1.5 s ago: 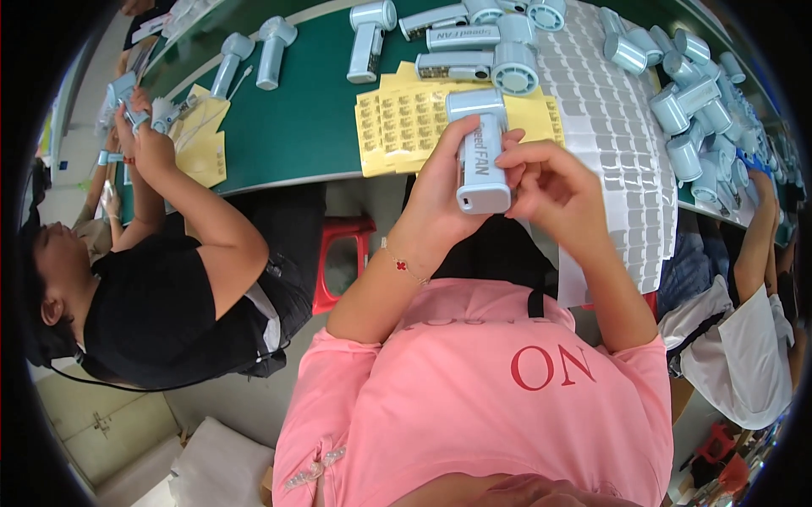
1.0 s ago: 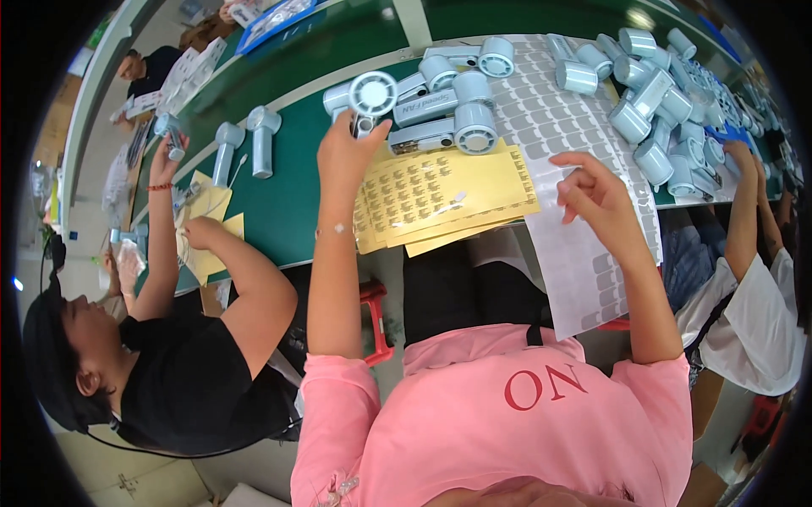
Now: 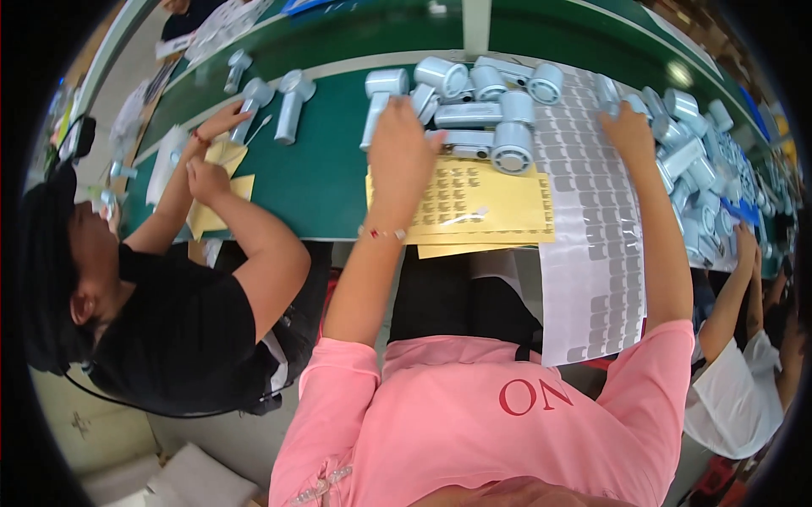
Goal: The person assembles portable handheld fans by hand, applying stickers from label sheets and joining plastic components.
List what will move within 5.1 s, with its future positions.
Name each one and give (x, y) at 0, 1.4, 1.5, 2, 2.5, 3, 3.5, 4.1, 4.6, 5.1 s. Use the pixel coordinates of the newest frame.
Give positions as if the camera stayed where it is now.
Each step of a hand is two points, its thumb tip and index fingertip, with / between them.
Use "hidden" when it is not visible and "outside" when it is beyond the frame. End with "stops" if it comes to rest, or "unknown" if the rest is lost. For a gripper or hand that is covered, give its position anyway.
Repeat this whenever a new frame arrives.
light blue handheld fan: (633, 109) (447, 189) (435, 196) (470, 211) (470, 214) (459, 206) (474, 200) (475, 210) stops
small gray sticker: hidden hidden hidden hidden (578, 345) (596, 347) (543, 308) (486, 284) stops
left hand: (447, 133)/(416, 102) (443, 180)/(471, 183) (444, 189)/(463, 189) (455, 189)/(492, 203) (458, 193)/(496, 208) (448, 180)/(480, 197) (493, 212)/(474, 190) (459, 178)/(493, 199) (460, 182)/(496, 200) (464, 187)/(500, 199)
right hand: (601, 109)/(625, 106) (528, 269)/(521, 257) (560, 299)/(558, 291) (579, 356)/(574, 348) (581, 357)/(576, 350) (596, 365)/(593, 357) (549, 305)/(553, 297) (498, 288)/(499, 275) (494, 291)/(496, 280) (496, 292)/(498, 283)

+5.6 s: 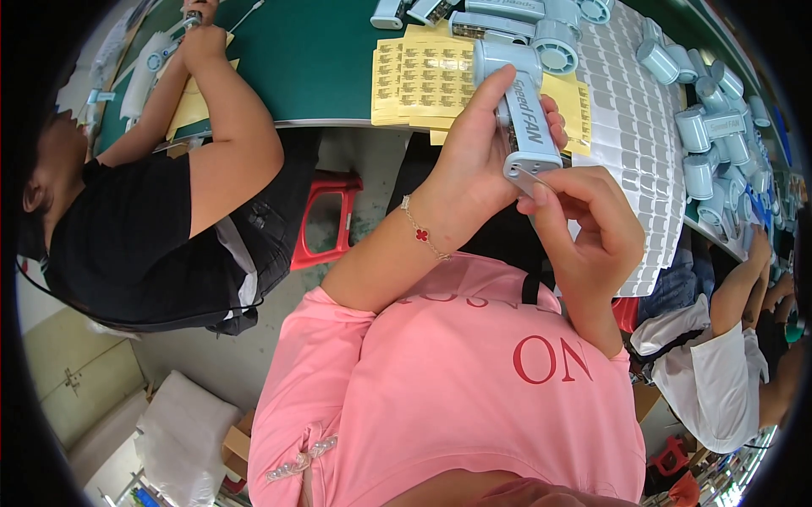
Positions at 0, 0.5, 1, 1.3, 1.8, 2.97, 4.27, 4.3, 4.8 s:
light blue handheld fan: (521, 105) (522, 108) (522, 110) (523, 111) (523, 112) hidden (503, 117) (504, 118) (490, 115)
small gray sticker: (527, 181) (526, 181) (526, 181) (529, 181) (534, 181) (535, 179) (521, 181) (525, 184) (502, 174)
right hand: (535, 189)/(542, 179) (536, 193)/(543, 181) (533, 191)/(541, 179) (535, 190)/(543, 181) (538, 189)/(547, 185) (535, 182)/(542, 176) (532, 173)/(580, 120) (530, 177)/(562, 122) (520, 155)/(532, 124)

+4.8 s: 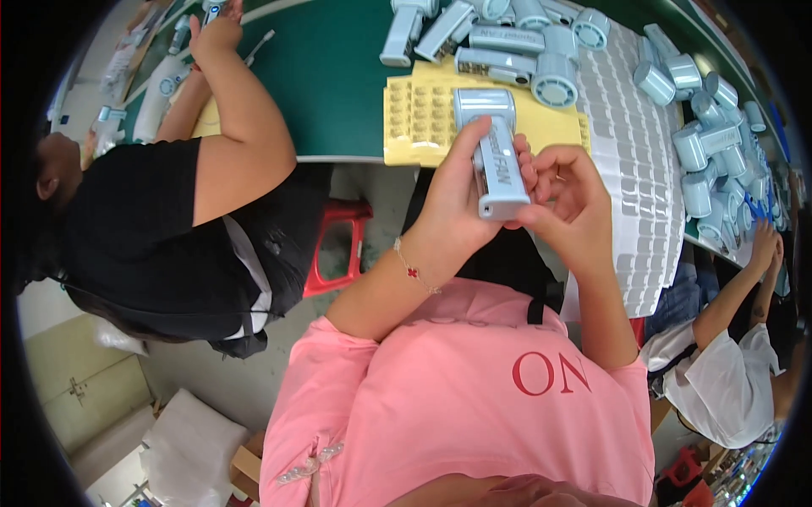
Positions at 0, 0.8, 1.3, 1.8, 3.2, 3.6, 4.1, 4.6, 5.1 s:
light blue handheld fan: (496, 153) (481, 37) (473, 36) stops
light blue handheld fan: (676, 63) (676, 63) (666, 60) (600, 169) (528, 144) (519, 134) (499, 131) (506, 134) (509, 134)
small gray sticker: hidden hidden hidden hidden (623, 276) (637, 273) (549, 241) (540, 232) (534, 201)
left hand: (478, 112)/(511, 130) (472, 64)/(459, 9) (465, 77)/(463, 24) (570, 119)/(619, 167) (511, 101)/(550, 129) (507, 94)/(542, 118) (505, 105)/(523, 110) (509, 102)/(526, 112) (511, 101)/(531, 114)
right hand: (524, 193)/(535, 162) (664, 161)/(669, 139) (659, 56)/(672, 48) (609, 176)/(622, 144) (625, 272)/(627, 260) (639, 287)/(636, 270) (555, 259)/(564, 250) (551, 240)/(559, 219) (541, 220)/(549, 197)

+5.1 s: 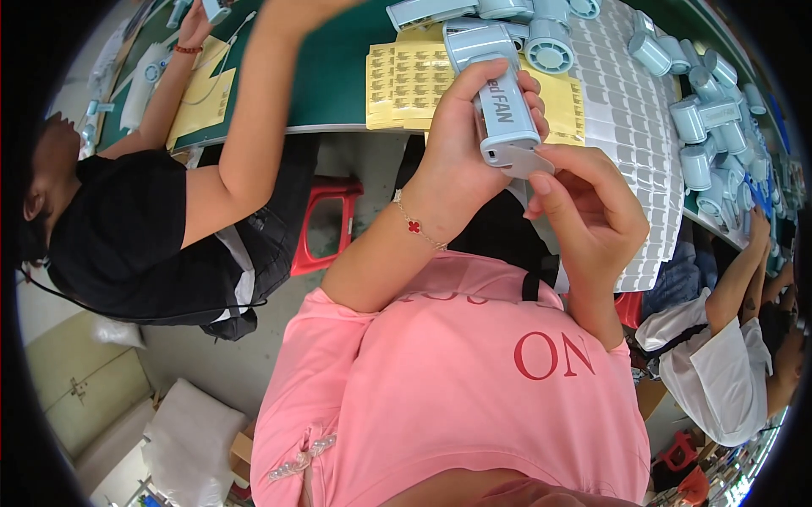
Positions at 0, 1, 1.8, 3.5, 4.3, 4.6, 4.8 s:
light blue handheld fan: (496, 94) (499, 99) (504, 102) hidden (495, 103) (506, 110) (469, 78)
small gray sticker: (524, 160) (513, 161) (516, 169) (515, 167) (526, 164) (525, 178) (465, 165)
right hand: (532, 180)/(540, 154) (522, 169)/(529, 151) (523, 176)/(531, 161) (520, 177)/(533, 165) (526, 170)/(562, 121) (525, 166)/(539, 103) (567, 141)/(553, 125)

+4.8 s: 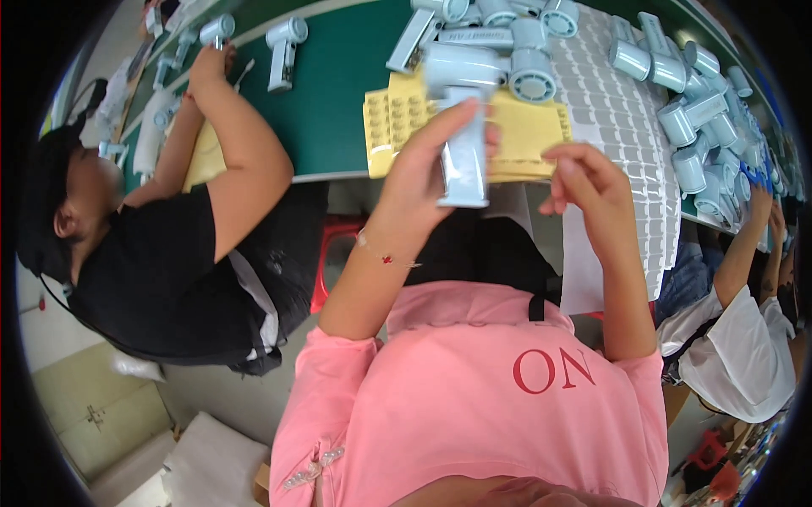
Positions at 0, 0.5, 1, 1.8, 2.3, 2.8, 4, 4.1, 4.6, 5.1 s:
light blue handheld fan: (462, 120) (477, 41) (464, 41) stops
light blue handheld fan: (664, 61) (664, 61) (668, 62) (614, 55) (597, 166) (517, 145) (487, 125) (483, 124) (478, 127) (492, 128)
small gray sticker: hidden hidden hidden hidden hidden hidden (639, 279) (655, 285) (530, 267) (520, 206)
left hand: (462, 104)/(484, 114) (476, 66)/(445, 35) (479, 60)/(451, 16) (563, 140)/(541, 93) (572, 176)/(576, 114) (522, 121)/(541, 143) (508, 112)/(517, 118) (524, 129)/(504, 117) (465, 97)/(503, 102) (474, 93)/(509, 106)
right hand: (556, 171)/(542, 157) (654, 199)/(659, 178) (657, 77)/(668, 66) (604, 120)/(611, 87) (568, 179)/(620, 117) (624, 241)/(629, 228) (647, 286)/(641, 272) (660, 283)/(663, 276) (536, 263)/(534, 255) (533, 213)/(534, 199)

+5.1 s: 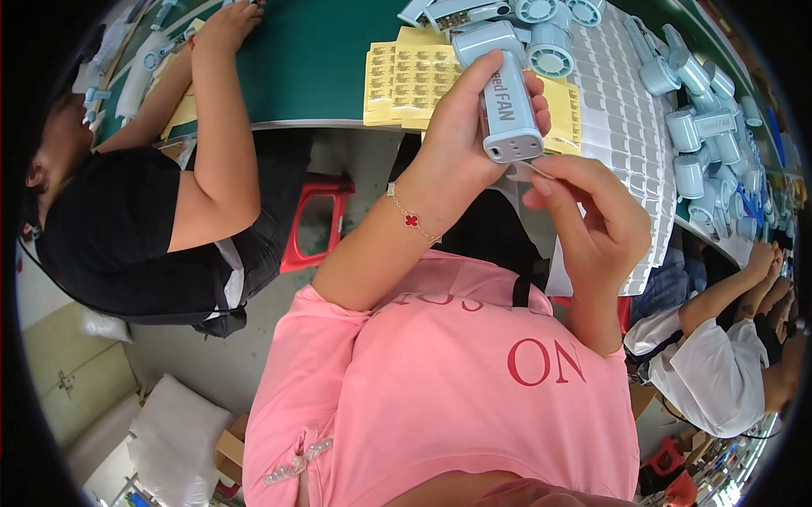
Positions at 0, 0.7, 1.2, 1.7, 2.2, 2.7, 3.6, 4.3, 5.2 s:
light blue handheld fan: (501, 93) (509, 96) (513, 100) (513, 100) (513, 102) (511, 100) (487, 93) (484, 90) (499, 79)
small gray sticker: (527, 171) (522, 160) (526, 165) (525, 163) (526, 164) (524, 161) (526, 147) (521, 145) (536, 150)
left hand: (489, 54)/(524, 73) (500, 59)/(534, 75) (499, 61)/(535, 84) (505, 65)/(539, 81) (505, 66)/(535, 81) (502, 66)/(530, 80) (473, 61)/(506, 77) (468, 59)/(496, 70) (479, 42)/(514, 65)
right hand: (539, 180)/(543, 166) (535, 167)/(538, 149) (534, 171)/(540, 158) (533, 168)/(536, 156) (532, 168)/(538, 156) (529, 166)/(537, 155) (532, 159)/(547, 132) (537, 148)/(562, 119) (547, 160)/(557, 152)

